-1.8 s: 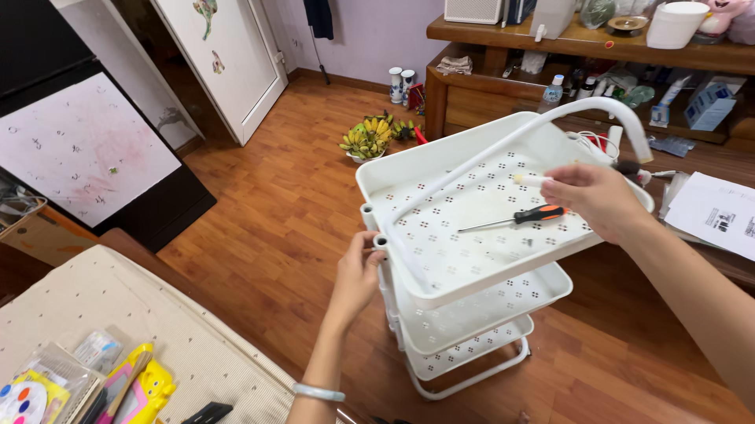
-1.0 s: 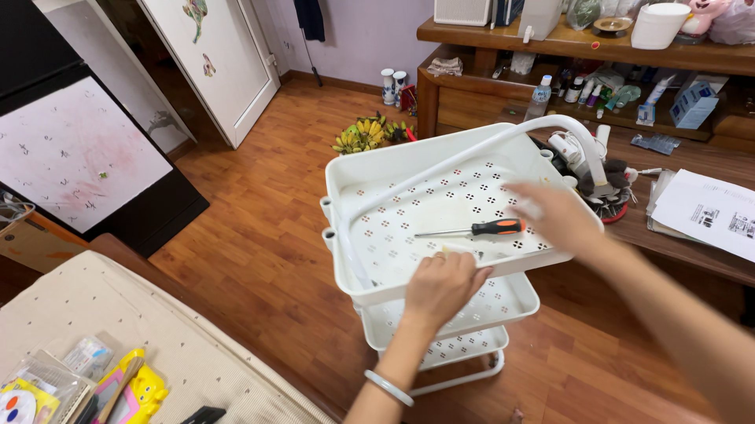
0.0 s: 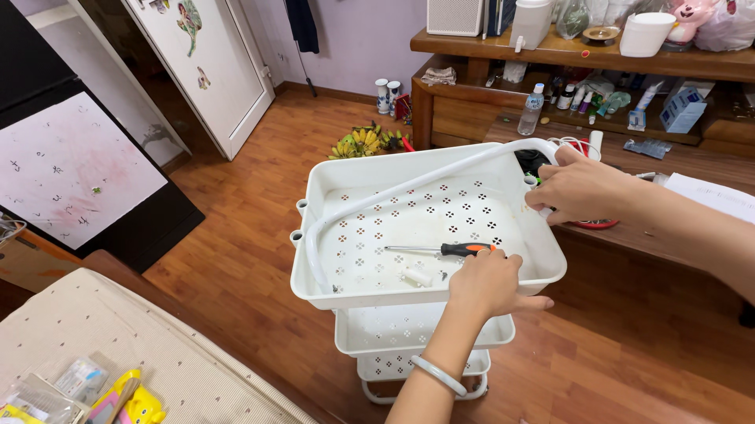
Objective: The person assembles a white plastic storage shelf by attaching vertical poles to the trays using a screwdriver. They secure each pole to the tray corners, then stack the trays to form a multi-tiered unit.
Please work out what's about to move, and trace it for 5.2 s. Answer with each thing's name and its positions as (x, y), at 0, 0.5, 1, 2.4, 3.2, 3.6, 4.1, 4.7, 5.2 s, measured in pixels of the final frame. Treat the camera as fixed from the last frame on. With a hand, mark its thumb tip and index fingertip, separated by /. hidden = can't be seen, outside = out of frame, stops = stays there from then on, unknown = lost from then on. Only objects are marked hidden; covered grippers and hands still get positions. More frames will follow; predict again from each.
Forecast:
white perforated plastic tray: (425, 226) (428, 229) (429, 229) (444, 226) (444, 226) (434, 225) (435, 223) (436, 215) (422, 177)
white tiered shelf cart with poles: (413, 333) (417, 334) (415, 334) (427, 344) stops
small white plastic connector plug: (544, 211) (548, 211) (551, 211) (563, 203) (469, 218) (428, 224) stops
left hand: (549, 311)/(505, 279) (551, 315)/(507, 285) (550, 321)/(510, 288) (492, 271)/(482, 236) (342, 243)/(309, 226) (314, 257)/(305, 251) (312, 285)/(320, 263) (302, 265)/(308, 233) (257, 280)/(267, 245)
right hand: (549, 223)/(539, 211) (559, 219)/(547, 211) (564, 223)/(551, 211) (585, 203)/(568, 196) (470, 215)/(472, 211) (561, 237)/(617, 216) (556, 258)/(542, 253) (569, 265)/(549, 253) (580, 199)/(561, 182)

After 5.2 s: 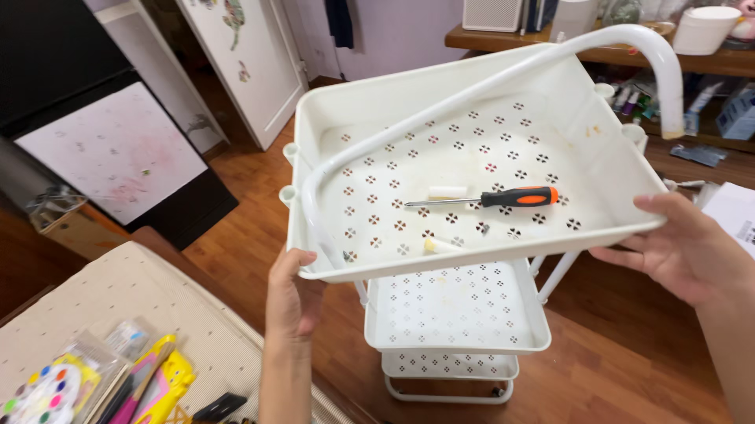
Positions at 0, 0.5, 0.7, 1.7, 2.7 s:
white perforated plastic tray: (470, 167) (301, 228) (213, 325) (113, 371) (96, 383)
white tiered shelf cart with poles: (454, 312) (454, 312) (454, 312) (338, 266) (437, 275)
left hand: (308, 254)/(317, 224) (196, 378)/(192, 331) outside outside (360, 256)/(322, 236)
right hand: (637, 197)/(616, 180) (437, 204)/(425, 197) (357, 273)/(343, 266) (370, 274)/(362, 257) (539, 290)/(539, 282)

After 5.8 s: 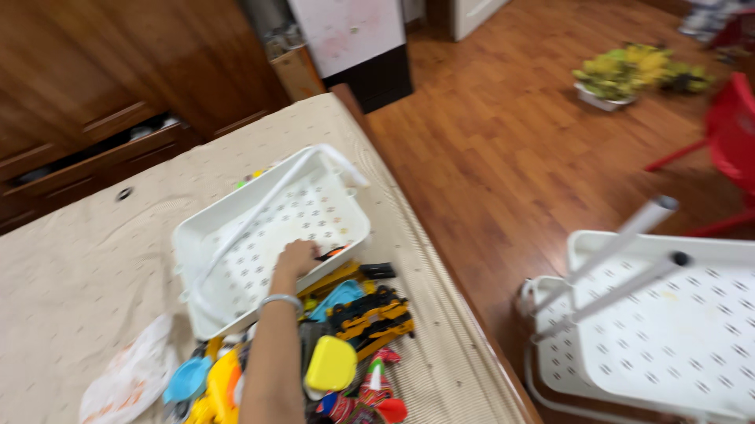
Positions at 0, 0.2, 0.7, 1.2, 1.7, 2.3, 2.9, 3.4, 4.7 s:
white tiered shelf cart with poles: hidden hidden (743, 320) outside (731, 264) (730, 261) (729, 261) (727, 260) (700, 249)
black and orange screwdriver: (328, 253) (311, 225) (504, 277) (615, 393) (608, 362) (620, 364) (625, 364) (622, 364) (601, 364)
left hand: (321, 263)/(317, 254) (311, 237)/(308, 228) (473, 283)/(513, 270) (636, 389)/(649, 356) (592, 306)/(609, 284) (593, 308)/(606, 290) (595, 311)/(609, 292) (615, 323)/(614, 294) (597, 308)/(598, 284)

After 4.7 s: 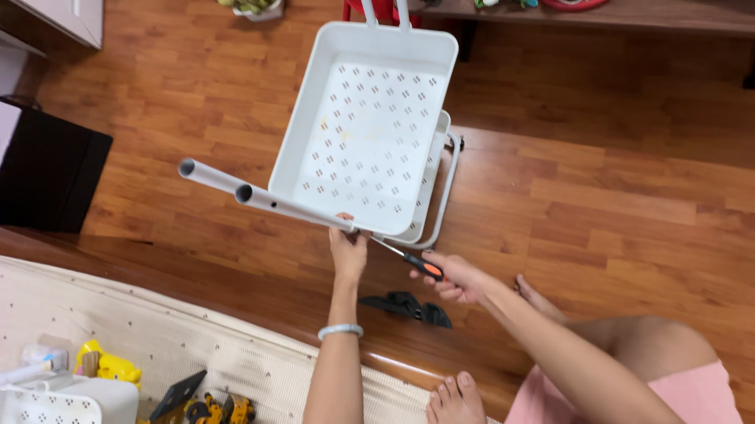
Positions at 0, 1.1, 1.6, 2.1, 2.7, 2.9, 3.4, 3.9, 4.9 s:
left hand: (368, 228)/(351, 215) (369, 239)/(343, 232) (362, 240)/(365, 232) stops
right hand: (428, 247)/(421, 273) (423, 255)/(424, 274) (423, 257)/(424, 273) (417, 257)/(418, 270) (415, 263)/(417, 273) (415, 264)/(417, 274) (416, 262)/(416, 264) (416, 263)/(416, 264) (415, 258)/(416, 249)

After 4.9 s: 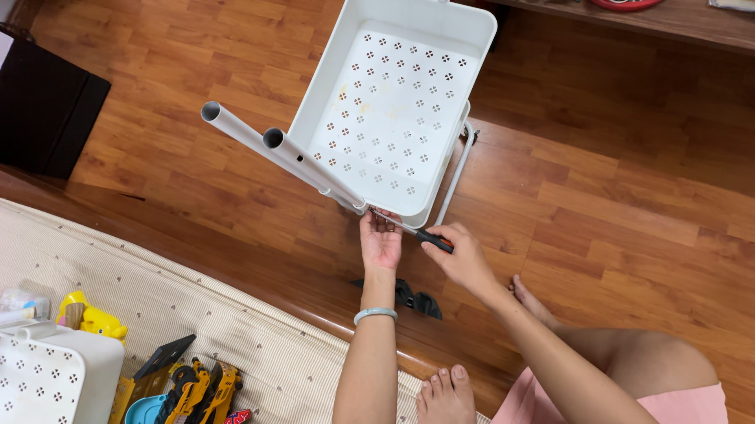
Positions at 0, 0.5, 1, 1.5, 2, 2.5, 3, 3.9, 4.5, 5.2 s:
white tiered shelf cart with poles: (393, 110) (391, 111) (391, 111) (389, 111) (390, 111) (395, 113) (395, 113) (415, 114) (420, 116) (327, 132)
black and orange screwdriver: (416, 232) (412, 241) (412, 242) (409, 243) (409, 247) (413, 253) (413, 263) (435, 211) (429, 208) (521, 153)
left hand: (367, 212)/(374, 209) (367, 214)/(373, 211) (367, 212)/(372, 212) (366, 210)/(370, 212) (367, 212)/(371, 218) (368, 211)/(372, 220) (363, 224)/(368, 223) (100, 365)/(58, 367) (279, 115)/(311, 118) (411, 183)/(380, 139)
right hand: (424, 244)/(426, 235) (421, 252)/(427, 247) (420, 255)/(429, 246) (416, 257)/(428, 246) (418, 263)/(427, 249) (421, 270)/(424, 250) (420, 279)/(422, 261) (432, 232)/(434, 212) (420, 223)/(438, 198) (509, 162)/(506, 169)

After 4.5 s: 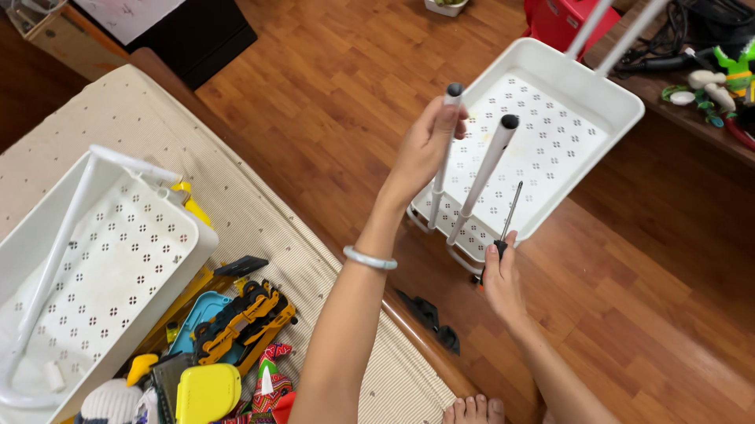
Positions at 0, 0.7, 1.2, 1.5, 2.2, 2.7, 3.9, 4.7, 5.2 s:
white tiered shelf cart with poles: (533, 153) (446, 134) (415, 144) (414, 145) (409, 151) (418, 148) stops
black and orange screwdriver: (503, 236) (607, 223) (523, 230) (517, 215) (520, 211) (519, 212) (515, 212) stops
left hand: (453, 102)/(465, 115) (514, 203)/(502, 156) (491, 213)/(505, 201) (494, 213)/(507, 201) (513, 209)/(508, 197) (529, 214)/(513, 195) stops
right hand: (492, 245)/(513, 231) (591, 227)/(584, 232) (524, 240)/(517, 245) (519, 225)/(515, 229) (530, 214)/(513, 222) (530, 211)/(513, 225) (520, 217)/(508, 227) stops

